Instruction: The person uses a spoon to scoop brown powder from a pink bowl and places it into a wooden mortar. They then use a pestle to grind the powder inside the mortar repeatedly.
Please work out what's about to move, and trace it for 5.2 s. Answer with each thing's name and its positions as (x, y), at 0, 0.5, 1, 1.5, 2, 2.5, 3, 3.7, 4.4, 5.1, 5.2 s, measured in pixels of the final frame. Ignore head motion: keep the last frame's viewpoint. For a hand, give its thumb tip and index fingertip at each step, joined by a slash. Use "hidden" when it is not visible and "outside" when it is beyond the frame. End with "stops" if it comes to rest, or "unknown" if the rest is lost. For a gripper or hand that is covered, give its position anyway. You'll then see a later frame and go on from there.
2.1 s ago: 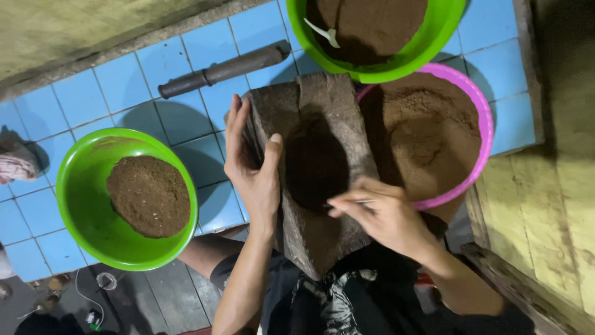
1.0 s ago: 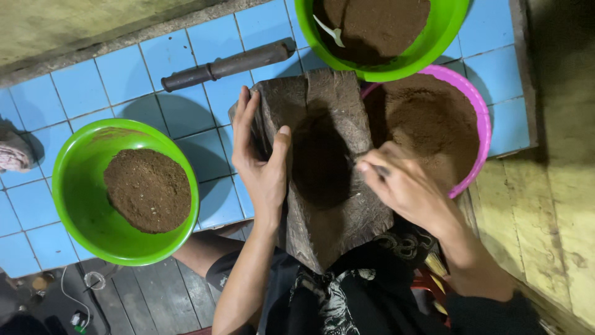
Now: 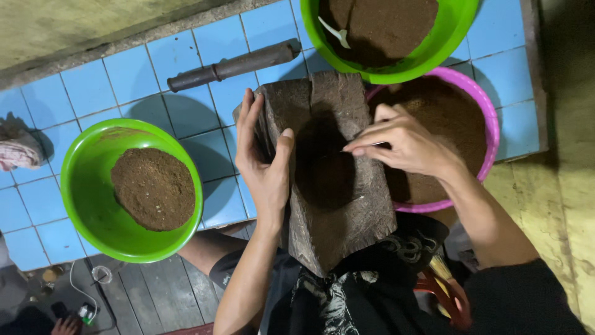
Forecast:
metal spoon: (346, 151) (344, 142) (336, 143) (340, 153) (332, 171) (345, 148) (359, 159) (356, 166) (374, 167) (468, 161) (457, 161)
right hand: (356, 156)/(349, 149) (355, 150)/(348, 143) (334, 150)/(328, 144) (344, 159)/(338, 154) (344, 180)/(333, 178) (349, 156)/(341, 149) (362, 166)/(358, 160) (364, 159)/(357, 162) (389, 153)/(379, 160) (492, 171)/(480, 168) (473, 178)/(466, 169)

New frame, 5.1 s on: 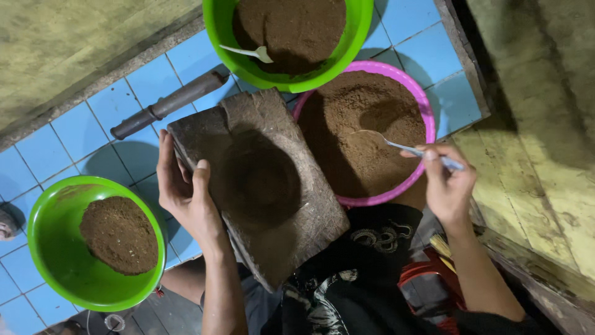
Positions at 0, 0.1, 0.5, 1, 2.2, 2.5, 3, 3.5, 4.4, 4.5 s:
metal spoon: (402, 146) (392, 148) (393, 162) (299, 183) (303, 177) (303, 177) (275, 155) (271, 162) (283, 169) (291, 175)
right hand: (424, 151)/(415, 150) (409, 162)/(402, 154) (416, 174)/(404, 168) (305, 187)/(300, 183) (311, 184)/(307, 180) (311, 182)/(307, 179) (279, 157)/(273, 151) (274, 171)/(267, 164) (290, 178)/(285, 171) (299, 184)/(296, 177)

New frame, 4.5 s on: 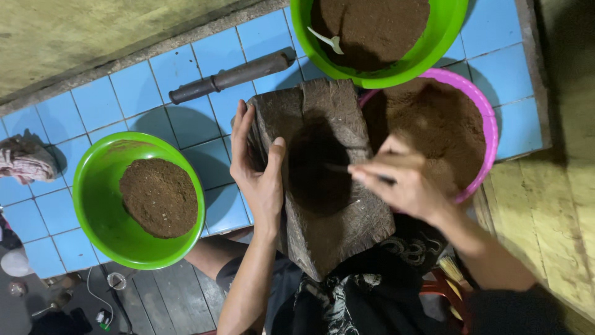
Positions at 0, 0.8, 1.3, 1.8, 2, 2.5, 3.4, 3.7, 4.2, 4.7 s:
metal spoon: (351, 169) (350, 195) (342, 148) (342, 154) (351, 159) (355, 173) (404, 169) (466, 158) (449, 168) (436, 188)
right hand: (359, 180)/(354, 173) (362, 196)/(364, 198) (349, 157)/(343, 147) (348, 161)/(341, 153) (354, 156)/(357, 165) (359, 162)/(358, 171) (430, 157)/(416, 166) (499, 146)/(480, 151) (458, 183)/(455, 172) (465, 198)/(456, 193)

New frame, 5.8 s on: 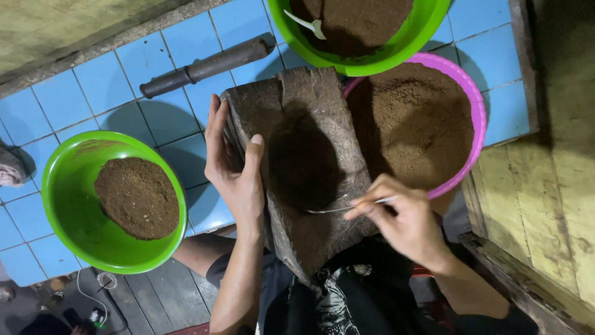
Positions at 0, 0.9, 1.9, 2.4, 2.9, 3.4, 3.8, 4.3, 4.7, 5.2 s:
metal spoon: (348, 207) (336, 184) (334, 197) (331, 178) (334, 182) (352, 155) (333, 146) (327, 150) (329, 146) (353, 136)
right hand: (357, 206)/(353, 215) (339, 191)/(343, 187) (341, 205)/(346, 199) (335, 182)/(339, 182) (344, 181)/(343, 183) (370, 163)/(358, 158) (348, 157)/(335, 149) (338, 155)/(331, 152) (340, 152)/(334, 147) (382, 137)/(372, 126)

